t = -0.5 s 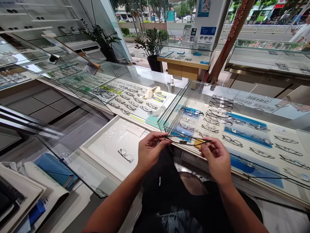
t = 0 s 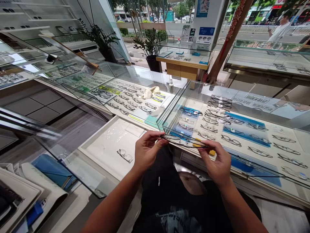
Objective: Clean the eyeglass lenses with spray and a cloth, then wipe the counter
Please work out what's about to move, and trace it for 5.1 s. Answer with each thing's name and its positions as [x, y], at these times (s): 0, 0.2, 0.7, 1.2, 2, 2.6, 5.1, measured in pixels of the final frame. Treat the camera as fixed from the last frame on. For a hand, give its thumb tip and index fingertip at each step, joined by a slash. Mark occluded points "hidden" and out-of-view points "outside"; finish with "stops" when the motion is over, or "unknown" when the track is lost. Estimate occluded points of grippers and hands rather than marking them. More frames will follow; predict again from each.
thin dark-framed eyeglasses: [184, 140] [187, 138] [181, 155] [166, 157] [163, 162] [162, 167] hidden
left hand: [166, 141]/[163, 135] [164, 143]/[164, 138] [166, 172]/[174, 175] [166, 191]/[178, 201] [163, 163]/[169, 167] [158, 162]/[157, 166] unknown
right hand: [201, 149]/[203, 144] [211, 146]/[210, 140] [185, 151]/[185, 162] [170, 148]/[172, 156] [168, 159]/[171, 167] [173, 151]/[172, 157] unknown

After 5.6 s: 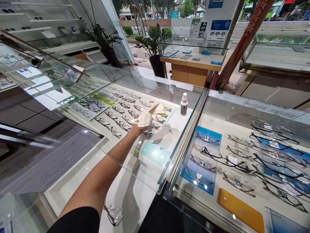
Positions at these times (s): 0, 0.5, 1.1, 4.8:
black-framed eyeglasses: [226, 160] [226, 160] [231, 159] [142, 136]

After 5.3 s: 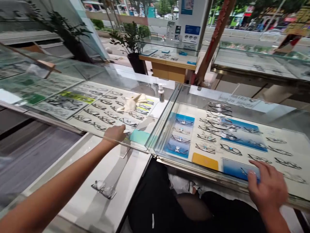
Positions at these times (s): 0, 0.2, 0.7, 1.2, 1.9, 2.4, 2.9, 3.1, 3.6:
dark-framed eyeglasses: [217, 131] [217, 131] [217, 131] [223, 134] [137, 142] [139, 138] [141, 139] [141, 139] hidden
dark-framed eyeglasses: [218, 124] [218, 124] [218, 124] [218, 124] [218, 124] [218, 124] [218, 124] [218, 124] [225, 120]
left hand: [126, 134]/[126, 130] [122, 166]/[120, 163] [124, 171]/[122, 169] [114, 176]/[113, 171] [89, 163]/[91, 164] [94, 165]/[95, 165] [98, 158]/[99, 157] [125, 151]/[125, 151] [226, 125]/[222, 126]
right hand: [252, 169]/[252, 161] [252, 168]/[252, 161] [234, 138]/[232, 137] [227, 132]/[227, 134] [133, 150]/[133, 145] [139, 141]/[140, 138] [179, 189]/[175, 188] [261, 166]/[258, 163] [270, 161]/[269, 158]

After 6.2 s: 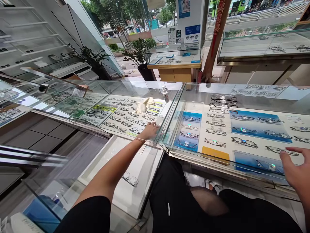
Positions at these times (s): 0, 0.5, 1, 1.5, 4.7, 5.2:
dark-framed eyeglasses: [223, 106] [223, 106] [223, 106] [223, 106] [159, 121] hidden
left hand: [162, 134]/[159, 132] [163, 134]/[160, 132] [149, 151]/[147, 151] [214, 135]/[209, 131] [165, 125]/[166, 124] [150, 150]/[150, 149]

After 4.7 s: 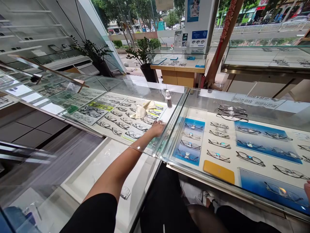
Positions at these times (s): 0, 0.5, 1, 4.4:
dark-framed eyeglasses: [232, 116] [232, 116] [232, 116] [161, 119]
left hand: [165, 132]/[167, 130] [147, 161]/[147, 160] [203, 220]/[204, 230] [167, 124]/[169, 123]

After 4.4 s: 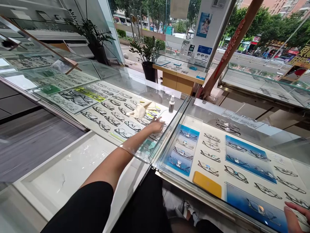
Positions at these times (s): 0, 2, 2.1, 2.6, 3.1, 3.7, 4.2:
dark-framed eyeglasses: [228, 127] [228, 127] [228, 127] [228, 127] [230, 127] [222, 129] [201, 146]
left hand: [163, 129]/[165, 128] [127, 173]/[108, 183] [128, 187]/[104, 192] [231, 156]/[225, 151] [227, 128]/[225, 127] [220, 130]/[218, 129] [199, 145]/[197, 146]

